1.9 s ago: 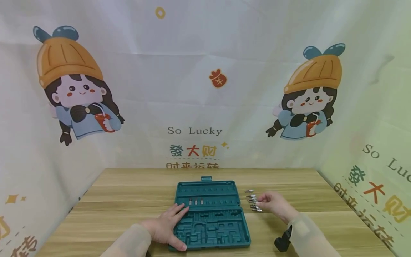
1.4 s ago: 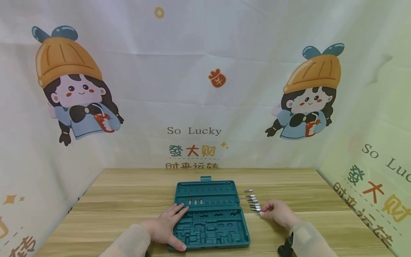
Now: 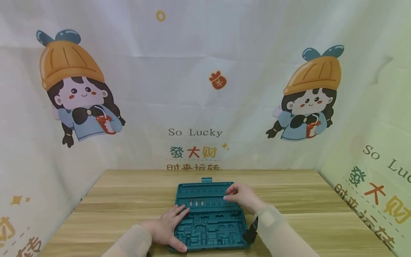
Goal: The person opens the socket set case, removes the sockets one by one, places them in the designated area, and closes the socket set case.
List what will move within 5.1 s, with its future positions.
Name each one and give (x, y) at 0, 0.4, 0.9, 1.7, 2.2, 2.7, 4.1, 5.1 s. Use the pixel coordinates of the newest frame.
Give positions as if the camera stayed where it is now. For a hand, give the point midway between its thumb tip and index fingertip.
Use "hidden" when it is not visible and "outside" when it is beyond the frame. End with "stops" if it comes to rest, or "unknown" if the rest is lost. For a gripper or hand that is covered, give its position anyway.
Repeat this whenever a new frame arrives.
small silver bit socket: (202, 203) (202, 203) (202, 204) (201, 203) (202, 204) (202, 203) (221, 192) (258, 208)
right hand: (219, 192) (198, 194) (197, 197) (197, 197) (197, 197) (198, 197) (215, 189) (250, 204)

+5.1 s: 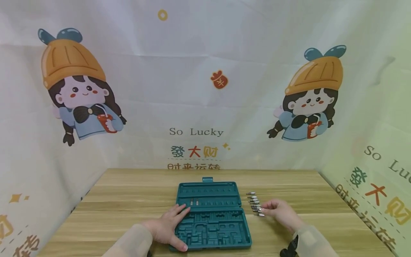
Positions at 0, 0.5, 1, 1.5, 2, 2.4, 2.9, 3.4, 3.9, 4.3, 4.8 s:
small silver bit socket: (259, 208) (261, 219) stops
right hand: (251, 204) (254, 211) (255, 212) (255, 211) (236, 194) (206, 187) (190, 192) (192, 198) stops

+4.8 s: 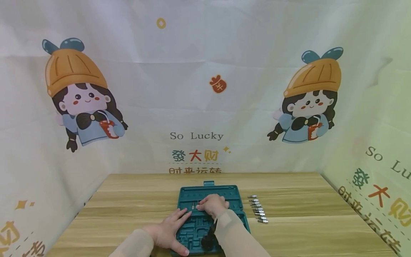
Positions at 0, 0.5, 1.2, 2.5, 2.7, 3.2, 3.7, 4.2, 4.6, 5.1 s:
small silver bit socket: (198, 206) (198, 205) (200, 201) (239, 204) (245, 206) (264, 216) (264, 224) stops
right hand: (194, 200) (194, 199) (195, 195) (232, 198) (239, 201) (254, 213) (257, 218) (258, 219) (258, 219) (245, 204)

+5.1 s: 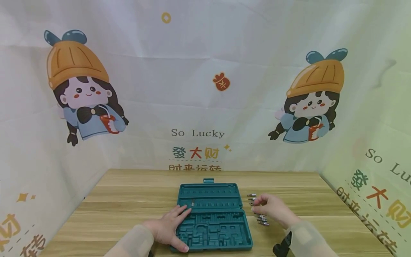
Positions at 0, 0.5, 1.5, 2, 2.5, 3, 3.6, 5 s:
small silver bit socket: (193, 204) (193, 204) (193, 203) (193, 203) (193, 203) (193, 202) (193, 201) (224, 198)
right hand: (244, 202) (208, 194) (188, 198) (189, 198) (189, 199) (189, 198) (189, 196) (220, 194)

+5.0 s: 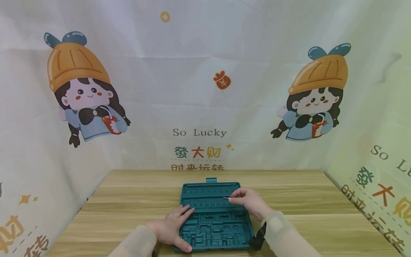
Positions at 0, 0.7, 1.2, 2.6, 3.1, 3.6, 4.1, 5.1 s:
small silver bit socket: (227, 198) (262, 214) (269, 226) hidden hidden hidden hidden hidden
right hand: (223, 194) (255, 209) (262, 219) (235, 179) (230, 179) (231, 177) (231, 172) (232, 168)

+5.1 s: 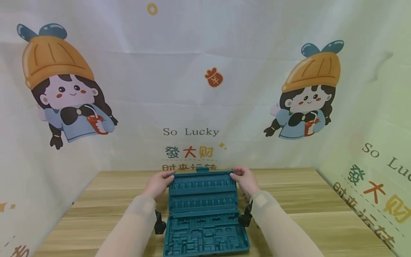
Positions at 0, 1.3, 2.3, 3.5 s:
teal socket set case: (205, 214) (207, 234) (206, 233) hidden
left hand: (172, 170) (175, 219) (198, 242) unknown
right hand: (225, 168) (231, 217) (202, 239) unknown

